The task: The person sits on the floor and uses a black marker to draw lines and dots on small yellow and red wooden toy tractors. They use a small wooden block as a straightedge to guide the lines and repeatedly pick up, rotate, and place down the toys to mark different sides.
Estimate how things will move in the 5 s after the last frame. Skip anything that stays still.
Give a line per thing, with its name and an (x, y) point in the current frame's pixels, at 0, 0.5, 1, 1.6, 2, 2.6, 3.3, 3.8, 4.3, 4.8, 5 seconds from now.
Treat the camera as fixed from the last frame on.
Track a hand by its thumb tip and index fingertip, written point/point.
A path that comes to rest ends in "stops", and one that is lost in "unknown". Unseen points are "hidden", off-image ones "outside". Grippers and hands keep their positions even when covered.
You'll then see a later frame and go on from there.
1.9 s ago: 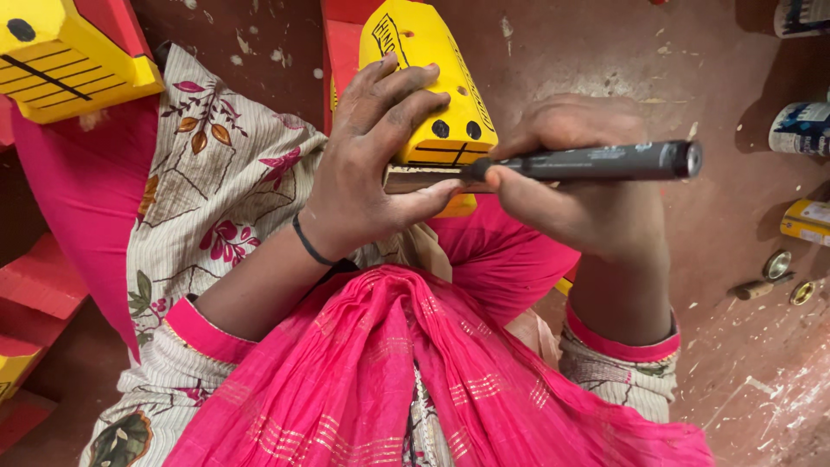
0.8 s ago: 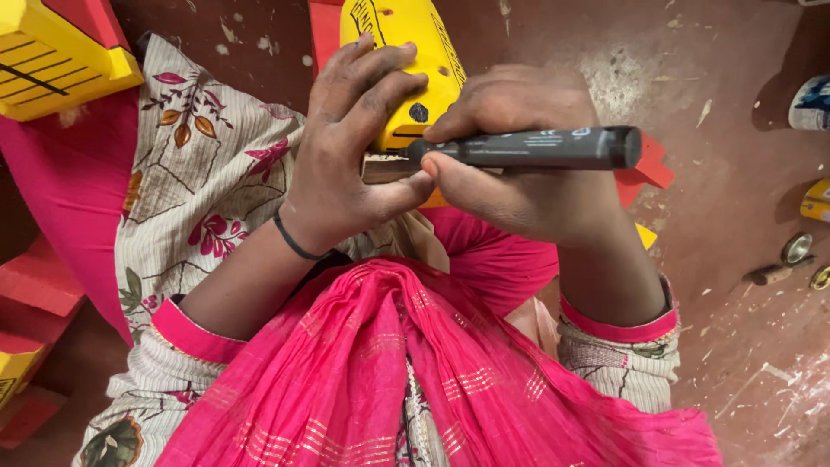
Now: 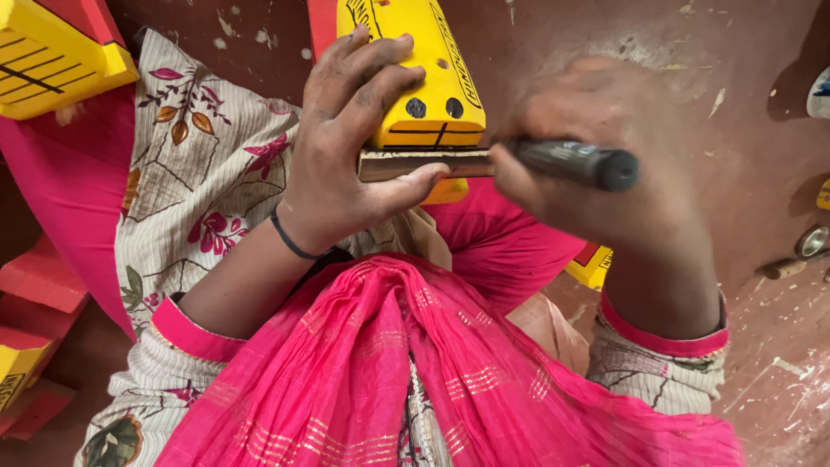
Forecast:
black permanent marker: (558, 160) (547, 158) (612, 160) (570, 173) (573, 172) (613, 207) (505, 147) (574, 162) (563, 174) (510, 175) (497, 171)
wooden straightedge block: (447, 163) (428, 166) (463, 160) (459, 168) (458, 169) (458, 171) (412, 173) (457, 173) (450, 176) (414, 178) (405, 179)
left hand: (436, 172)/(413, 75) (431, 169)/(412, 75) (435, 169)/(411, 67) (427, 177)/(381, 69) (436, 180)/(383, 72) (437, 177)/(400, 79) (442, 173)/(410, 77) (443, 176)/(406, 84) (437, 178)/(398, 89) stops
right hand: (490, 165)/(504, 144) (465, 171)/(480, 145) (594, 144)/(601, 109) (539, 162)/(555, 137) (542, 163)/(556, 138) (587, 198)/(602, 154) (439, 158)/(456, 145) (492, 168)/(508, 148) (492, 179)/(508, 162) (440, 178)/(461, 156) (422, 182)/(441, 160)

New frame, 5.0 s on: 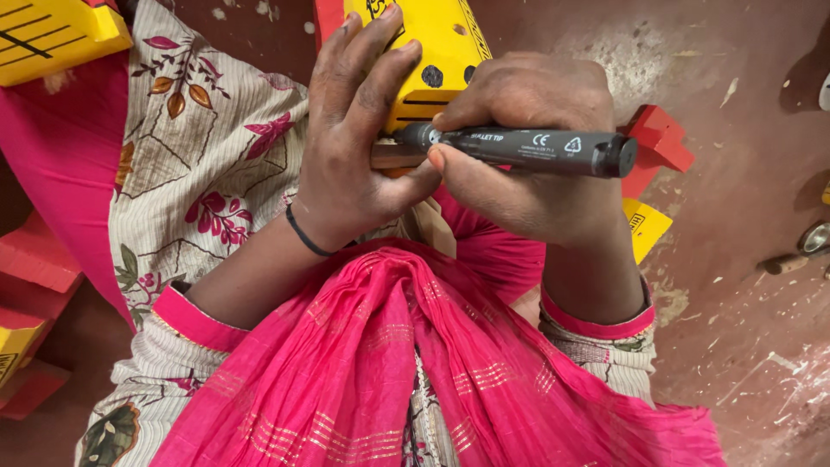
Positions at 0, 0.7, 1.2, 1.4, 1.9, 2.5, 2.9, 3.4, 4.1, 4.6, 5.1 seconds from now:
black permanent marker: (512, 144) (521, 149) (651, 132) (581, 151) (572, 154) (600, 148) (579, 183) (508, 143) (558, 148) (618, 143) (511, 146)
wooden straightedge block: (412, 156) (414, 156) (468, 147) (465, 148) (463, 154) (462, 158) (462, 159) (430, 157) (454, 159) (463, 157) (421, 159)
left hand: (445, 153)/(403, 57) (438, 159)/(406, 48) (440, 152)/(401, 49) (436, 153)/(381, 44) (434, 162)/(376, 43) (441, 164)/(381, 44) (439, 166)/(366, 49) (453, 163)/(363, 41) (442, 162)/(361, 44) stops
right hand: (432, 155)/(454, 131) (458, 158)/(473, 136) (630, 135)/(643, 89) (563, 150)/(576, 117) (547, 153)/(568, 125) (594, 148)/(614, 107) (540, 188)/(559, 150) (455, 150)/(472, 135) (482, 156)/(502, 133) (547, 146)/(568, 137) (444, 153)/(467, 134)

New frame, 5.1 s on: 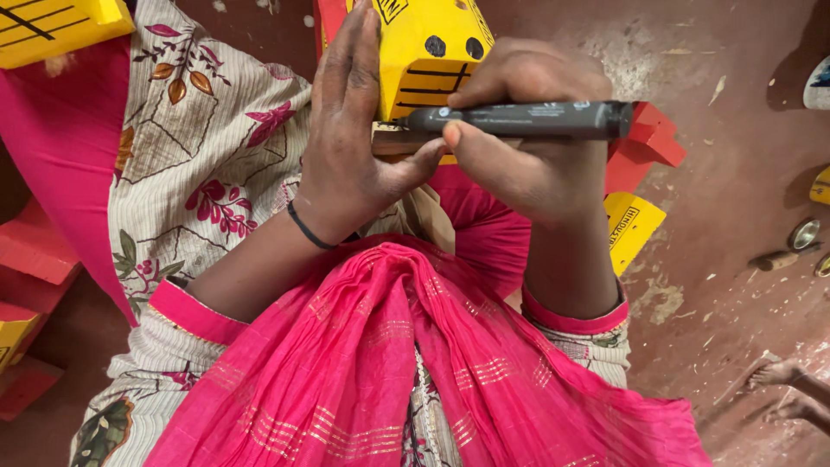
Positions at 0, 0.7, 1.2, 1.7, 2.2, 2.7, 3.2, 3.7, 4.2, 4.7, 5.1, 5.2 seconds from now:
black permanent marker: (512, 121) (600, 122) (560, 140) (551, 153) (552, 146) (552, 146) (553, 145) (553, 146) (608, 177) (510, 132) (488, 123) (488, 123)
wooden straightedge block: (421, 143) (458, 138) (457, 146) (454, 159) (452, 155) (451, 154) (451, 154) (451, 155) (456, 152) (426, 152) (408, 152) (408, 152)
left hand: (442, 145)/(359, 26) (435, 146)/(354, 30) (427, 162)/(353, 37) (408, 170)/(362, 125) (405, 166)/(362, 140) (407, 159)/(356, 90) (424, 169)/(383, 35) (428, 161)/(383, 36) (428, 158)/(384, 33) (436, 149)/(391, 33) stops
right hand: (446, 128)/(469, 111) (555, 109)/(574, 105) (542, 143)/(552, 111) (534, 155)/(545, 128) (533, 149)/(547, 120) (529, 147)/(544, 120) (531, 148)/(546, 121) (532, 149)/(544, 125) (578, 167)/(600, 131) (453, 135)/(463, 117) (434, 129)/(442, 115) (434, 130)/(444, 118)

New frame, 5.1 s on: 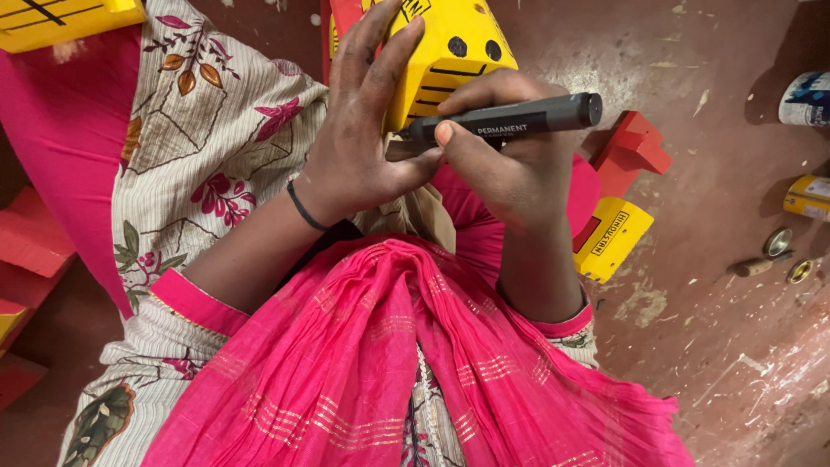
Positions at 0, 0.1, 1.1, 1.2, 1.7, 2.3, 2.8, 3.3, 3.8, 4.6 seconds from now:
black permanent marker: (498, 123) (498, 123) (542, 151) (555, 149) (548, 147) (512, 144) (524, 145) (573, 147) (544, 156) (549, 166)
wooden straightedge block: (418, 150) (418, 150) (461, 154) (463, 153) (459, 154) (422, 152) (428, 152) (464, 154) (453, 153) (447, 152)
left hand: (445, 147)/(409, 35) (445, 147)/(409, 35) (439, 155)/(401, 38) (439, 154)/(399, 36) (436, 155)/(397, 37) (436, 152)/(396, 38) (436, 154)/(397, 37) (436, 155)/(396, 38) (431, 152)/(388, 38) (416, 160)/(366, 77)
right hand: (446, 128)/(454, 115) (446, 129)/(456, 118) (486, 144)/(501, 132) (499, 141)/(510, 129) (494, 143)/(503, 135) (462, 148)/(472, 131) (459, 143)/(472, 127) (515, 136)/(527, 132) (495, 143)/(509, 132) (505, 172)/(552, 146)

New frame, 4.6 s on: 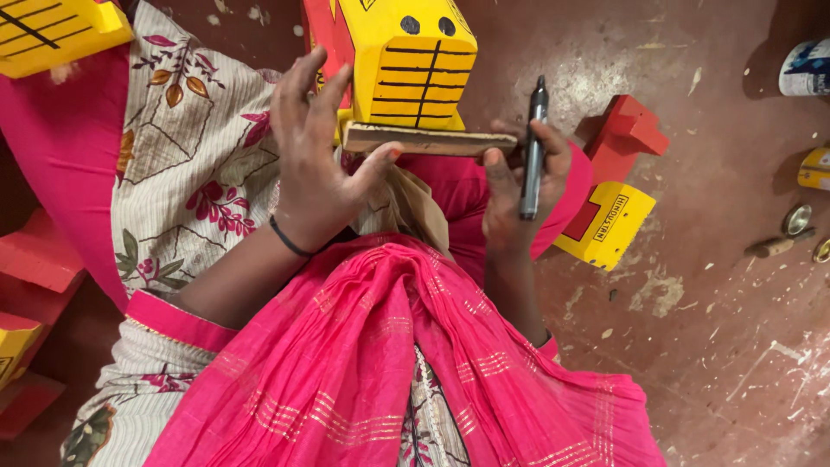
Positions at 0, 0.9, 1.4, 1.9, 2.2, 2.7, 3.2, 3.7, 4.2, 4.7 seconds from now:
black permanent marker: (534, 148) (493, 189) (498, 182) (525, 161) (531, 143) (534, 142) (575, 165) (466, 122) (536, 136) (507, 121)
wooden straightedge block: (431, 140) (399, 188) (404, 181) (427, 156) (432, 146) (433, 150) (433, 145) (413, 147) (433, 143) (419, 145)
left hand: (400, 150)/(344, 72) (363, 197)/(343, 176) (364, 193)/(343, 166) (377, 174)/(341, 145) (377, 167)/(348, 136) (379, 170)/(358, 141) (377, 168)/(360, 136) stops
right hand: (491, 157)/(537, 127) (455, 194)/(494, 169) (461, 186)/(500, 161) (483, 163)/(528, 139) (490, 149)/(535, 122) (493, 150)/(536, 120) (551, 162)/(571, 137) (434, 128)/(442, 110) (511, 151)/(548, 124) (478, 126)/(502, 108)

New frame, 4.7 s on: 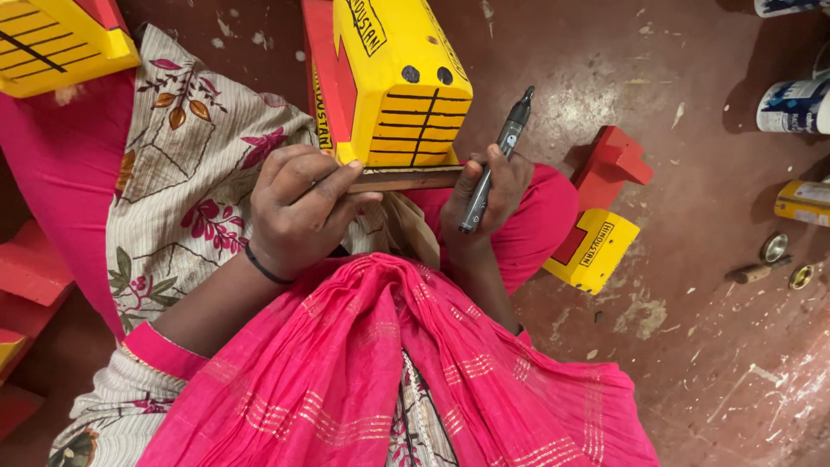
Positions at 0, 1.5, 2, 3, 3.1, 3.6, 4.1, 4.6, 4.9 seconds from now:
black permanent marker: (498, 160) (484, 155) (444, 151) (490, 150) (475, 156) (479, 175) (520, 162) (453, 178) (441, 188)
wooden straightedge block: (412, 179) (404, 175) (386, 180) (405, 177) (389, 176) (404, 178) (418, 179) (379, 179) (371, 183)
left hand: (370, 195)/(356, 167) (398, 181)/(410, 183) (396, 185)/(410, 185) (393, 190)/(407, 183) (393, 188)/(403, 185) (393, 191)/(408, 184) (397, 188)/(408, 185) (391, 191)/(405, 186) (391, 192)/(399, 190)
right hand: (470, 162)/(493, 147) (454, 160)/(464, 143) (410, 155)/(421, 143) (447, 152)/(458, 149) (430, 157)/(443, 151) (436, 167)/(452, 163) (477, 157)/(487, 156) (406, 176)/(425, 163) (402, 182)/(418, 173)

